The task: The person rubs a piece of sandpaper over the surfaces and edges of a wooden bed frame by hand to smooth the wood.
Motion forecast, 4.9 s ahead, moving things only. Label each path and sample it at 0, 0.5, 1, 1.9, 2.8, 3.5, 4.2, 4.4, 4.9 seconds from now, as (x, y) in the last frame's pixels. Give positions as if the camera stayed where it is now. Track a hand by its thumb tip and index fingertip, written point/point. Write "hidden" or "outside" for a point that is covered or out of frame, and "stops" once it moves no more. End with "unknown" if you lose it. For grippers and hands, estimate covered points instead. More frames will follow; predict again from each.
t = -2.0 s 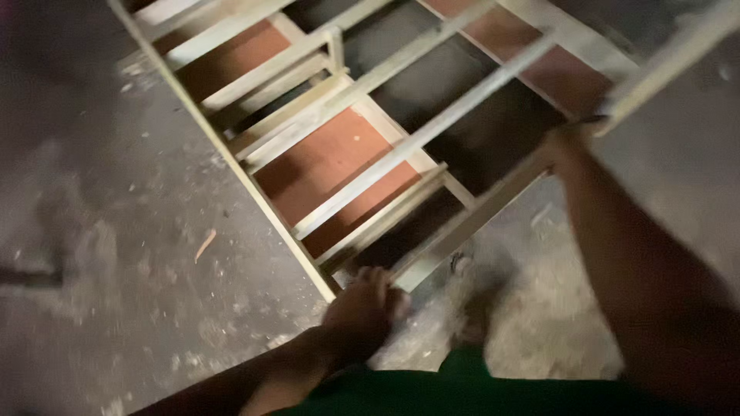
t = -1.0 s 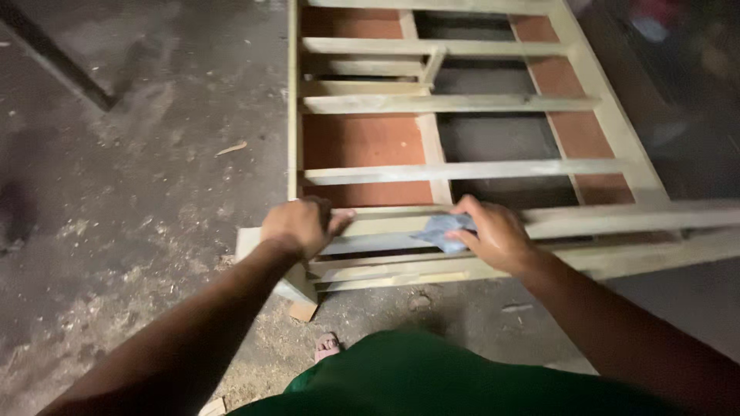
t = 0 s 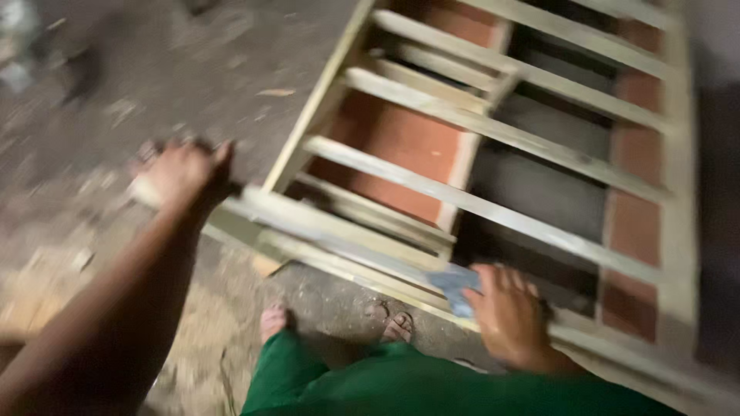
blue-grey sandpaper piece: (459, 285) (451, 266) (334, 224) (445, 261) (304, 215) (330, 224) (401, 248) (440, 258) (436, 258)
left hand: (233, 152)/(211, 171) (233, 151)/(210, 180) (242, 154)/(224, 178) (246, 158)/(221, 185) (248, 157)/(224, 181) (246, 155)/(218, 174) (246, 154)/(221, 177) (249, 154)/(220, 179) (242, 153)/(218, 185)
right hand: (465, 288)/(478, 267) (460, 273)/(462, 254) (347, 235)/(360, 220) (446, 272)/(460, 252) (313, 223)/(328, 208) (345, 232)/(357, 221) (417, 259)/(422, 247) (443, 268)/(456, 246) (435, 263)/(445, 238)

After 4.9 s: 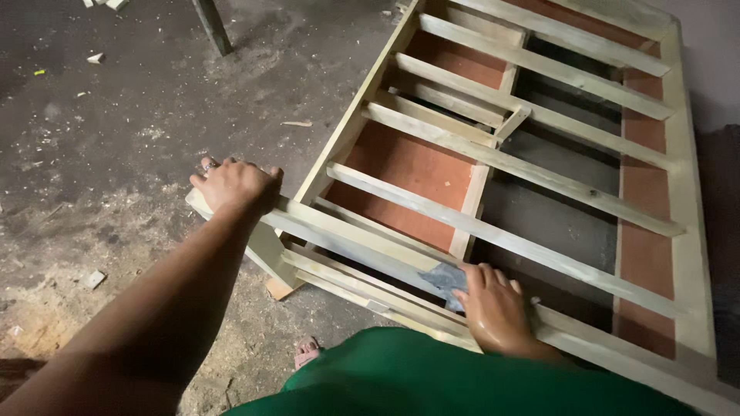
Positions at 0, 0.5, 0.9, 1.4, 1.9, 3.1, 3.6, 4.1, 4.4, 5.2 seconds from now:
blue-grey sandpaper piece: (449, 283) (451, 287) (325, 231) (364, 247) (496, 305) (457, 269) (482, 288) (514, 302) (426, 270) (536, 307)
left hand: (277, 170)/(251, 198) (276, 170)/(250, 187) (279, 173)/(252, 191) (275, 163)/(248, 187) (272, 170)/(253, 198) (388, 211)/(360, 225) (390, 211)/(363, 223) (391, 214)/(362, 224) (391, 213)/(361, 218) (386, 209)/(359, 212)
right hand: (448, 288)/(458, 264) (458, 295)/(467, 282) (337, 244)/(348, 227) (370, 262)/(388, 242) (488, 306)/(511, 285) (452, 279)/(469, 259) (488, 281)/(503, 271) (520, 292)/(536, 289) (433, 263)/(444, 244) (529, 279)/(539, 278)

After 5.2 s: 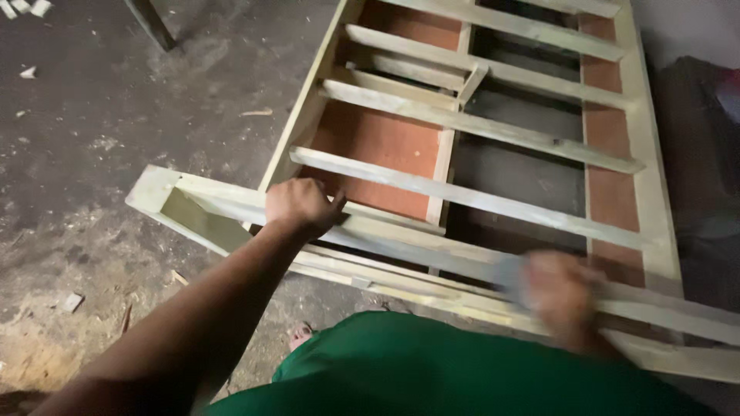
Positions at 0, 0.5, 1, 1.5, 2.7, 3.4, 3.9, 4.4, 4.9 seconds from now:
blue-grey sandpaper piece: (511, 277) (384, 239) (358, 235) (298, 220) (254, 230) (165, 223) (173, 217) (186, 206) (226, 212)
left hand: (347, 197)/(320, 204) (348, 194)/(319, 204) (338, 194)/(323, 202) (238, 207)/(205, 179) (167, 206)/(163, 204) (114, 298)/(151, 288) (150, 296)/(172, 295) (127, 321)/(148, 316) (124, 321)/(146, 311)
right hand: (502, 250)/(512, 248) (391, 245)/(407, 242) (371, 242)/(380, 222) (314, 234)/(320, 213) (262, 230)/(266, 208) (166, 218)/(194, 186) (165, 217)/(197, 183) (179, 200)/(205, 167) (213, 203)/(231, 168)

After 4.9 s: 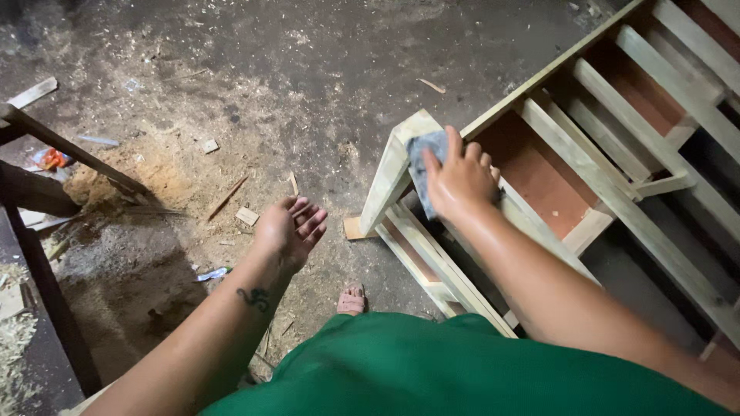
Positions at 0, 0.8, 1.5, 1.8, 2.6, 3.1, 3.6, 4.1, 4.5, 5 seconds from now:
blue-grey sandpaper piece: (425, 162) (540, 258) (651, 286) (739, 379) (618, 324) outside outside outside outside (708, 393)
left hand: (290, 200)/(306, 202) (478, 175)/(467, 166) (610, 203)/(577, 177) (595, 197)/(563, 169) (652, 284)/(626, 250) (668, 286)/(610, 255) (668, 287)/(599, 297) (662, 295)/(599, 296) (677, 304)/(615, 301) (652, 291)/(596, 297)
right hand: (426, 149)/(453, 127) (532, 267)/(561, 261) (644, 295)/(672, 289) (729, 384)/outside (631, 320)/(640, 310) outside outside outside outside (713, 413)/(729, 399)

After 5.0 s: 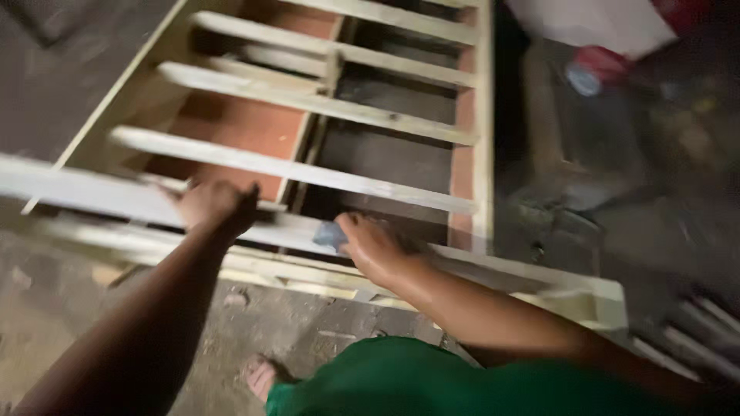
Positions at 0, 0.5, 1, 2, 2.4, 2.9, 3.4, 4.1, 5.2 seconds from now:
blue-grey sandpaper piece: (331, 236) (469, 261) (497, 271) (382, 253) (499, 273) (361, 245) (390, 249) (370, 251) (411, 255)
left hand: (258, 184)/(235, 215) (249, 179)/(223, 207) (248, 180)/(218, 204) (261, 192)/(234, 220) (257, 190)/(227, 221) (258, 188)/(232, 226) (256, 187)/(227, 209) (257, 186)/(231, 213) (257, 176)/(222, 196)
right hand: (343, 247)/(347, 230) (461, 266)/(455, 238) (496, 287)/(495, 268) (387, 242)/(384, 239) (488, 286)/(491, 264) (379, 252)/(377, 233) (393, 263)/(404, 233) (384, 246)/(394, 246) (435, 235)/(435, 253)

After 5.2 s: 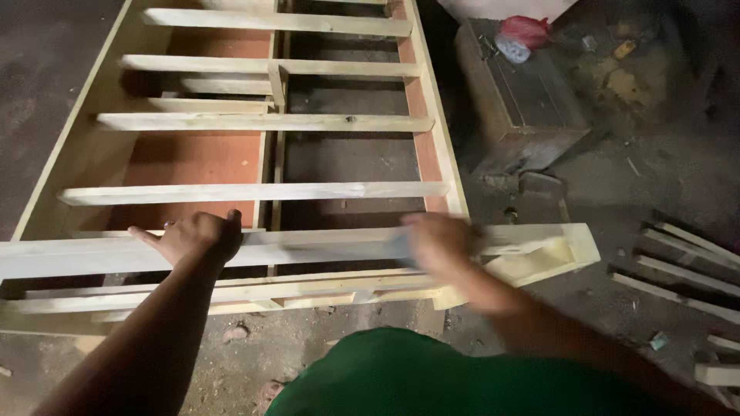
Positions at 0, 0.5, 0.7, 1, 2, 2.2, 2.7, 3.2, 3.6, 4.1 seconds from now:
blue-grey sandpaper piece: (400, 247) (483, 238) (333, 254) (514, 255) (280, 252) (320, 240) (97, 232) (68, 238) (113, 254) outside
left hand: (234, 210)/(205, 238) (231, 211)/(212, 255) (233, 214)/(214, 257) (236, 214)/(214, 252) (230, 221)/(222, 235) (131, 332)/(117, 329) outside outside outside outside
right hand: (418, 222)/(422, 240) (471, 225)/(482, 232) (366, 236)/(378, 241) (486, 225)/(489, 240) (298, 258)/(301, 237) (321, 248)/(319, 221) (109, 240)/(112, 210) (86, 246)/(88, 213) (125, 264)/(135, 234) (5, 249)/outside

